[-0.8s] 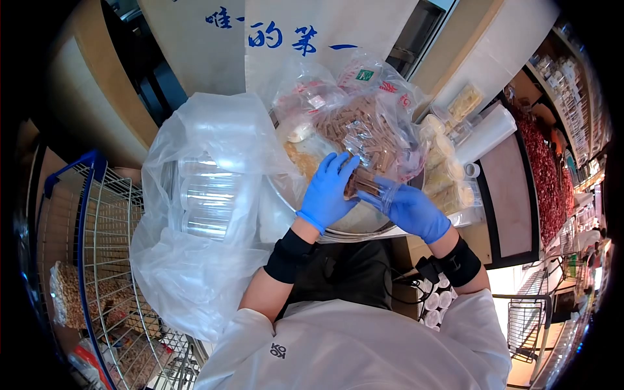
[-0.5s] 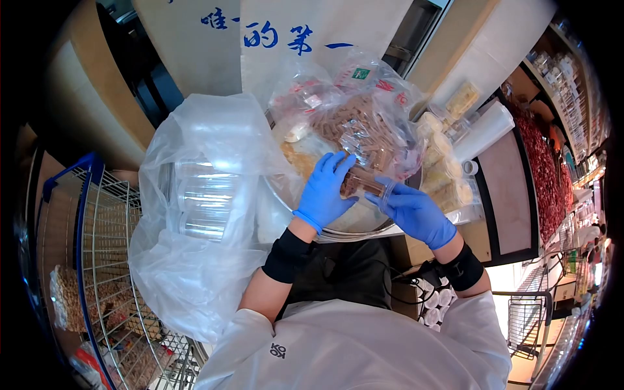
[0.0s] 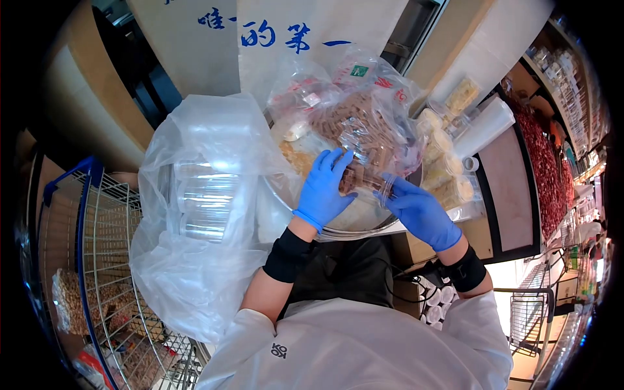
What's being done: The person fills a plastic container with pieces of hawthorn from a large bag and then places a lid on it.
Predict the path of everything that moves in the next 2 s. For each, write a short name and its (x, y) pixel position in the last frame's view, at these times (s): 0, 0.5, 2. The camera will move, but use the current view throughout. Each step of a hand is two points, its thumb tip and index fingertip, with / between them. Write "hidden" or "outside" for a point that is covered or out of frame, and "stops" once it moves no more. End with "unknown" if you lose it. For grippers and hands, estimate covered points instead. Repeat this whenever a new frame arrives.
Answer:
right hand: (394, 208)/(384, 177) (402, 194)/(374, 172) (383, 197)/(355, 177)

